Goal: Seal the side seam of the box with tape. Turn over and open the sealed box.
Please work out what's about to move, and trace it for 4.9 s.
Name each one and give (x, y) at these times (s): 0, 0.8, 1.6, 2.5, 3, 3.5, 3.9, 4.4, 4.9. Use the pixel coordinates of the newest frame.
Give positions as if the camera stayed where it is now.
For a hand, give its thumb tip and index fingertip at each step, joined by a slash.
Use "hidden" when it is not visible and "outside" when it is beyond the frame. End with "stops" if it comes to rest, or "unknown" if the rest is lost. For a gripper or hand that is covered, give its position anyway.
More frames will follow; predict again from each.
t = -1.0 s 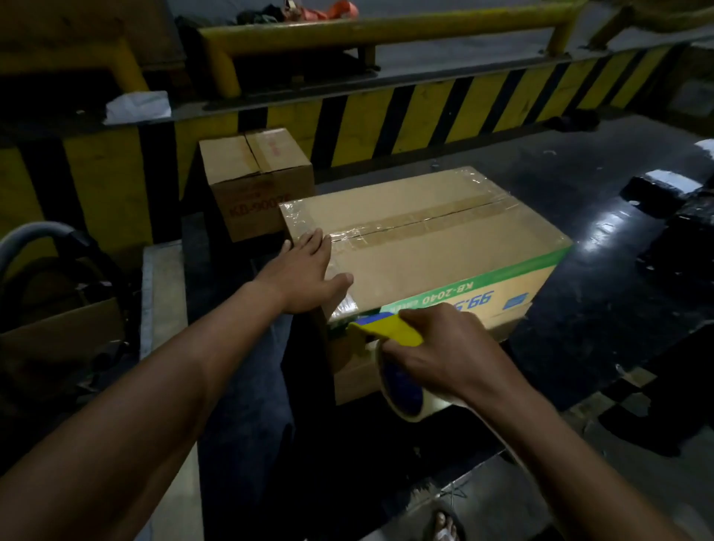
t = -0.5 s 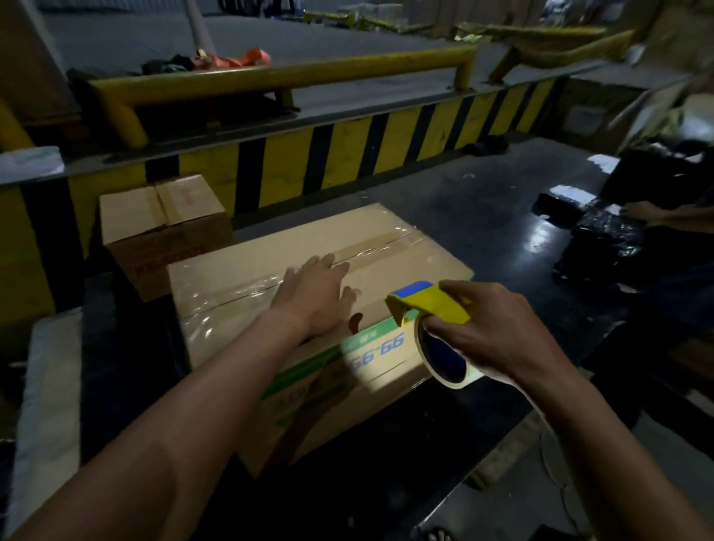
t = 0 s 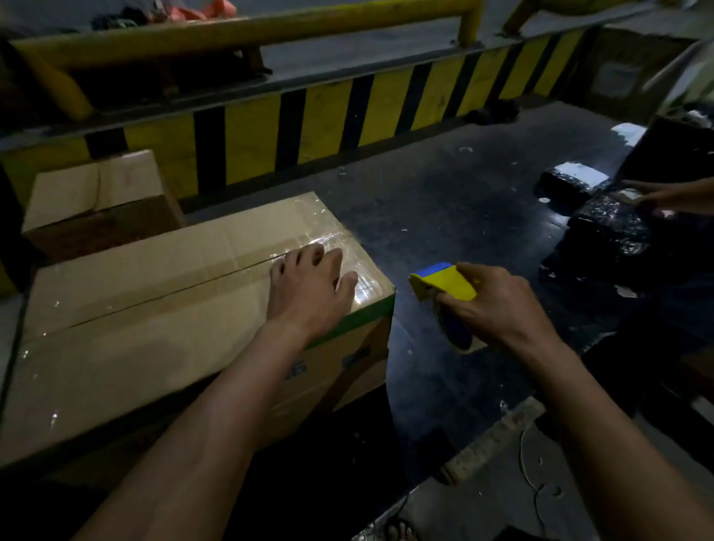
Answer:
large cardboard box with green stripe: (201, 329) (253, 312) (253, 312) (225, 330) (222, 323) (168, 227) (174, 238) (146, 219) (174, 244)
yellow and blue tape dispenser: (446, 303) (440, 338) (447, 332) (434, 332) stops
left hand: (352, 271)/(340, 259) (351, 268)/(336, 245) (352, 267)/(330, 244) (108, 337)/(86, 329) (96, 329)/(33, 345) (20, 272)/outside (36, 294)/outside outside (67, 343)/(18, 319)
right hand: (441, 296)/(454, 282) (445, 329)/(441, 322) (437, 350)/(461, 305) (327, 260)/(359, 222) (318, 239)/(337, 251) (304, 205)/(321, 155) (301, 166)/(322, 157) (301, 134)/(296, 165) (303, 231)/(323, 211)

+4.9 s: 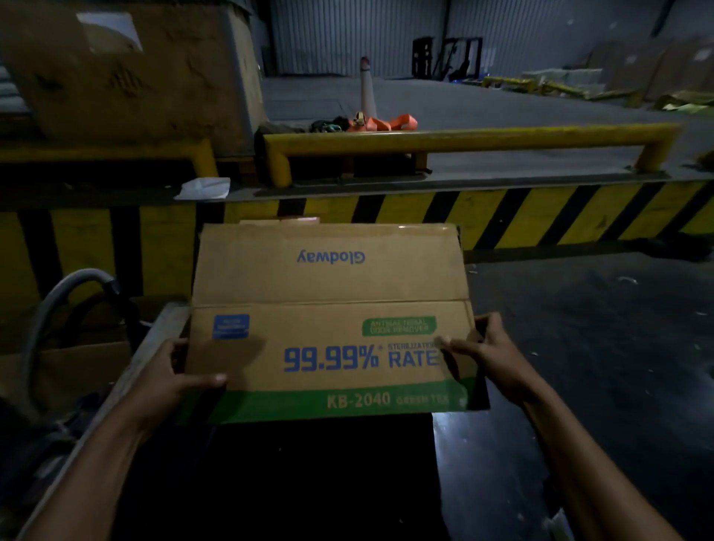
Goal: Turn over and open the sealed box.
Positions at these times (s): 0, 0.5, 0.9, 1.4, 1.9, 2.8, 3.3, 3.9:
large cardboard box with green stripe: (332, 323) (332, 353) (332, 362) (332, 359) (330, 365) (325, 372) (325, 362) (328, 363)
left hand: (232, 384)/(205, 345) (227, 331)/(207, 327) (237, 356)/(218, 322) (226, 391)/(223, 364) (221, 357)/(206, 354) (218, 425)/(216, 407) (222, 400)/(204, 407) (241, 397)/(224, 383)
right hand: (444, 343)/(467, 326) (446, 339)/(461, 319) (446, 353)/(463, 316) (453, 323)/(459, 317) (456, 325)/(451, 344) (441, 376)/(432, 389) (433, 364)/(440, 375) (419, 381)/(425, 369)

